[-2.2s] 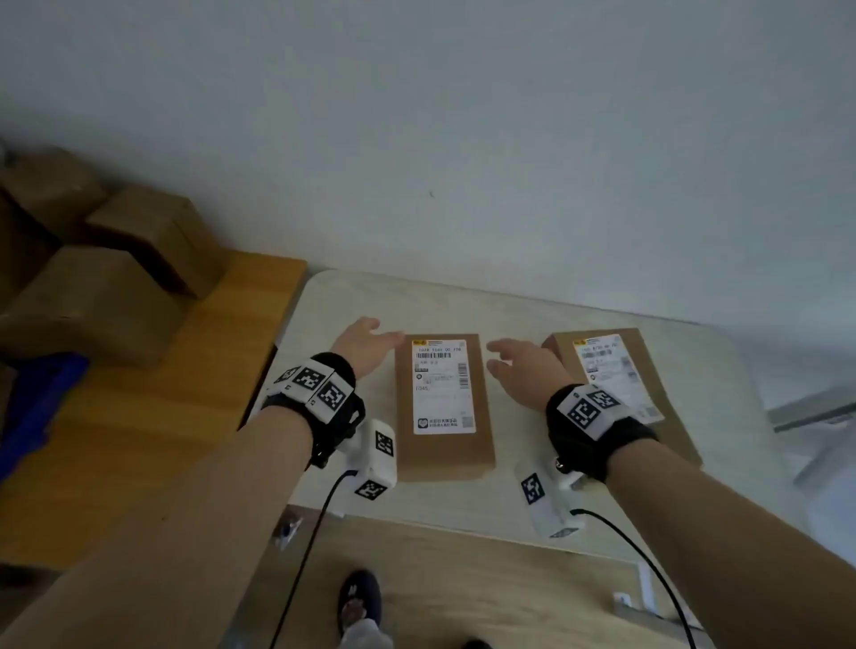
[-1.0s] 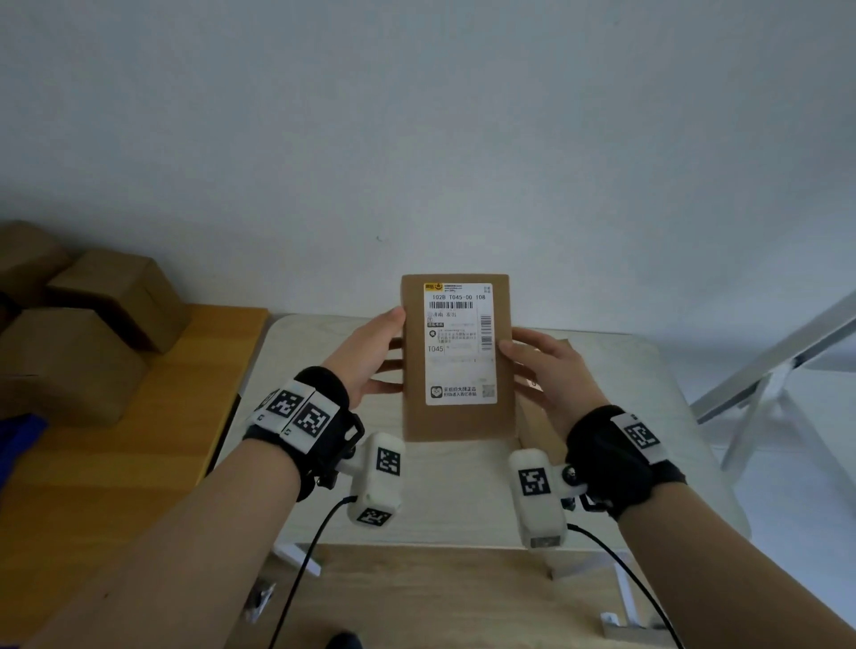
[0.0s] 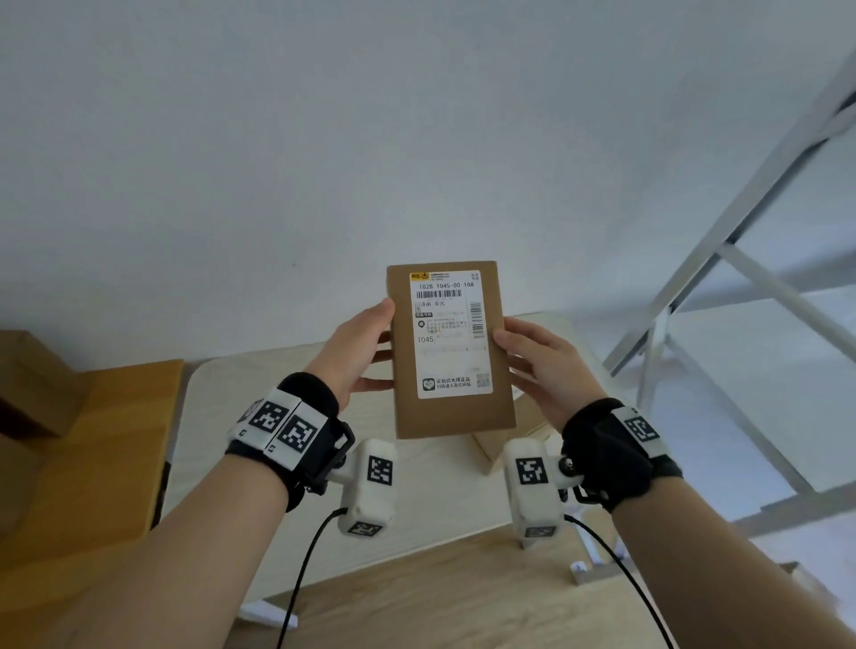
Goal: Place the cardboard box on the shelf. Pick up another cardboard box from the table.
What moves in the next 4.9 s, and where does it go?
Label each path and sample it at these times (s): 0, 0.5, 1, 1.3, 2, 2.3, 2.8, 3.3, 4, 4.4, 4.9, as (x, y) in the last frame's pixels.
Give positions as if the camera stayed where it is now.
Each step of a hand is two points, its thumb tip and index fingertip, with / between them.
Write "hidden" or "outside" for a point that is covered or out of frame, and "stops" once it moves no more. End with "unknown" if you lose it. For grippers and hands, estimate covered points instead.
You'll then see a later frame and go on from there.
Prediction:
cardboard box with white shipping label: (449, 348) (716, 444) outside outside outside outside outside outside outside outside hidden
left hand: (392, 295)/(417, 313) (670, 357)/(668, 383) outside unknown
right hand: (495, 332)/(492, 320) (811, 456)/(792, 424) outside unknown

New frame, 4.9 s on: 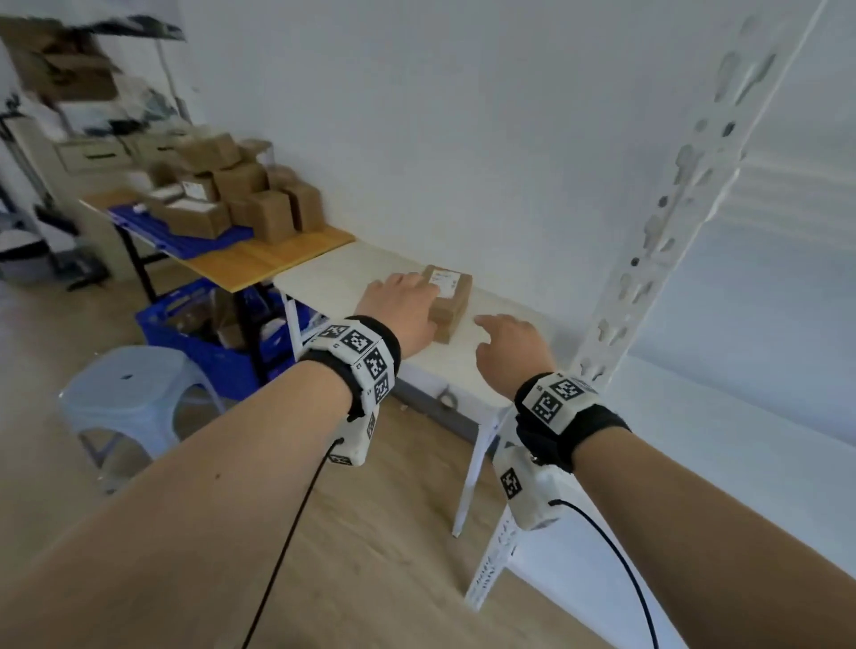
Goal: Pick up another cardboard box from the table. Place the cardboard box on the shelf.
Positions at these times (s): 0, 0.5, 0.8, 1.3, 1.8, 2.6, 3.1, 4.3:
taped cardboard box with white shipping label: (445, 300) (445, 300) (445, 300) (445, 300) (439, 309) (438, 249) (435, 239) (452, 377)
left hand: (433, 319)/(436, 286) (381, 285)/(395, 259) (393, 267)/(403, 247) (425, 268)/(419, 259) (428, 283)/(422, 291) (416, 221)/(422, 226) (408, 209)/(415, 215) (413, 315)/(454, 307)
right hand: (490, 344)/(477, 318) (445, 302)/(449, 292) (449, 281)/(453, 275) (464, 287)/(476, 290) (455, 288)/(455, 296) (445, 232)/(452, 235) (436, 224)/(446, 224) (425, 370)/(462, 380)

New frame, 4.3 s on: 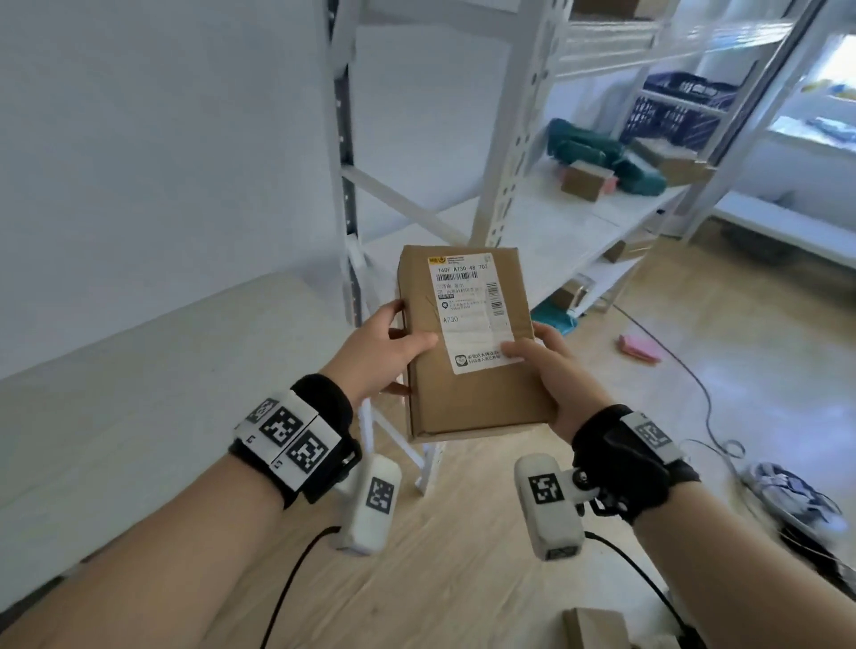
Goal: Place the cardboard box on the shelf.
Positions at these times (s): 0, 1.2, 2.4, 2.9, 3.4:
taped cardboard box with white shipping label: (472, 343) (843, 86) outside outside outside
left hand: (435, 331)/(412, 295) (824, 52)/(810, 43) outside outside outside
right hand: (498, 351)/(504, 327) outside outside outside outside

